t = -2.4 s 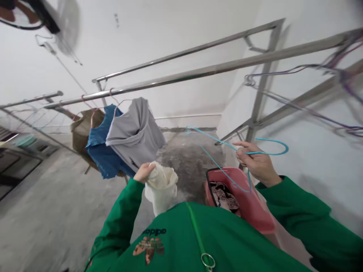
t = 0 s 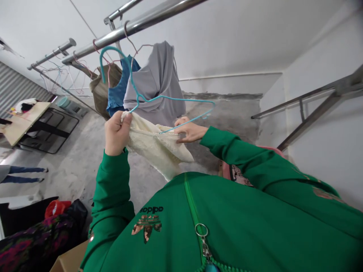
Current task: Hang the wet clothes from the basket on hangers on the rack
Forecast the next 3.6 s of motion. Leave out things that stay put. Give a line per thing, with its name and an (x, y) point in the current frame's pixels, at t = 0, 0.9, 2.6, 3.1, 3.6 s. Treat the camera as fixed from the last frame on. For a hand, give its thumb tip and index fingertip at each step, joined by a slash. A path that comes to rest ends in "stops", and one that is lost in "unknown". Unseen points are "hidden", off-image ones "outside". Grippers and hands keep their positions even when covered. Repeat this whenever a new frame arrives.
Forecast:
cream lace top: (158, 147) (166, 138) (204, 149) (231, 145) (170, 115)
teal hanger: (153, 110) (150, 119) (197, 117) (208, 68) (168, 62)
left hand: (130, 113)/(127, 124) (135, 122)/(133, 130) (157, 116)/(159, 119) (158, 134)/(160, 132) (162, 150)/(164, 151)
right hand: (176, 143)/(177, 138) (201, 127)/(198, 108) unknown

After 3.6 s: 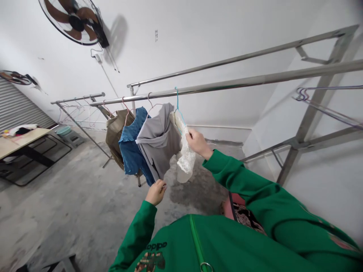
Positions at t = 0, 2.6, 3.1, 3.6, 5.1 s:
cream lace top: (184, 151) (198, 143) stops
white top with blue trim: hidden hidden (214, 177) (225, 180) (207, 201)
left hand: (165, 186)/(166, 187) (238, 186)/(259, 205) (207, 166)/(209, 165) (202, 164)/(207, 159) (216, 177)/(212, 180)

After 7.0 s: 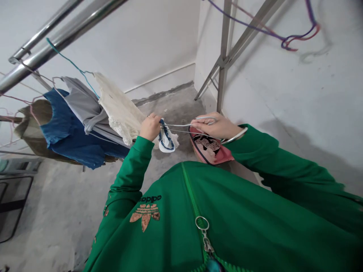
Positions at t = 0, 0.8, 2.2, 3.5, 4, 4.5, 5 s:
white top with blue trim: (167, 138) (167, 133) (176, 138) (162, 139) (165, 133) (164, 124) (189, 124)
grey hanger: (190, 130) (186, 123) (184, 122) (163, 121) (159, 113) (161, 105) (169, 101)
left hand: (157, 122)/(162, 121) (146, 112)/(151, 111) (169, 121)/(167, 122) (138, 128)/(136, 129) (136, 122)/(136, 127) (138, 119)/(136, 119) (138, 127)/(139, 127)
right hand: (191, 126)/(191, 128) (192, 115)/(193, 121) (181, 113)/(185, 118) unknown

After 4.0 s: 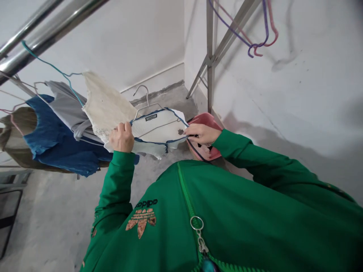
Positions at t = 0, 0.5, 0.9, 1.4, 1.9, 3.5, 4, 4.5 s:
white top with blue trim: (159, 134) (157, 126) (178, 125) (184, 118) (144, 99) (123, 101) stops
grey hanger: (150, 115) (152, 107) (162, 102) (163, 91) (101, 36) hidden hidden (95, 61)
white textured top: hidden hidden hidden hidden hidden hidden (215, 133) (189, 135)
left hand: (128, 125)/(129, 130) (130, 122)/(128, 122) (131, 130)/(131, 131) (126, 123)/(124, 122) (141, 143)/(139, 139) (184, 170)/(185, 172) (186, 160)/(187, 162) unknown
right hand: (189, 137)/(184, 136) (184, 108)/(180, 104) (204, 92)/(201, 97) (213, 91)/(215, 92) (145, 67)/(149, 72) unknown

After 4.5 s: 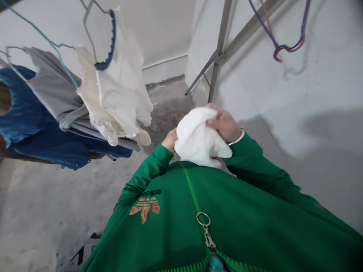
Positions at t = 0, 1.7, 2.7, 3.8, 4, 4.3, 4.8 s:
white textured top: (199, 138) (162, 153) (154, 153) (180, 133) (182, 131) (161, 143) (148, 144)
right hand: (205, 123)/(203, 116) (170, 138)/(175, 133) (164, 143)/(164, 140) (174, 108)/(168, 96) (176, 105)/(172, 99) (182, 119)/(186, 118) (188, 118)/(188, 116)

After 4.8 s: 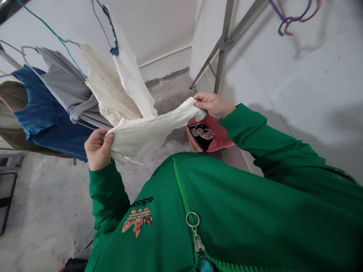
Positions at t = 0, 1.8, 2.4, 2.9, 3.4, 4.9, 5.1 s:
white textured top: (152, 132) hidden (176, 125) (177, 126) (174, 123) (154, 122) (159, 119)
purple hanger: (289, 14) (289, 14) (289, 14) outside outside (219, 107) (204, 109)
left hand: (114, 133)/(111, 132) (157, 121)/(166, 112) (174, 100)/(178, 101) (169, 84)/(168, 91) (169, 93)/(168, 98) (156, 91)/(154, 97) (156, 94)/(158, 100)

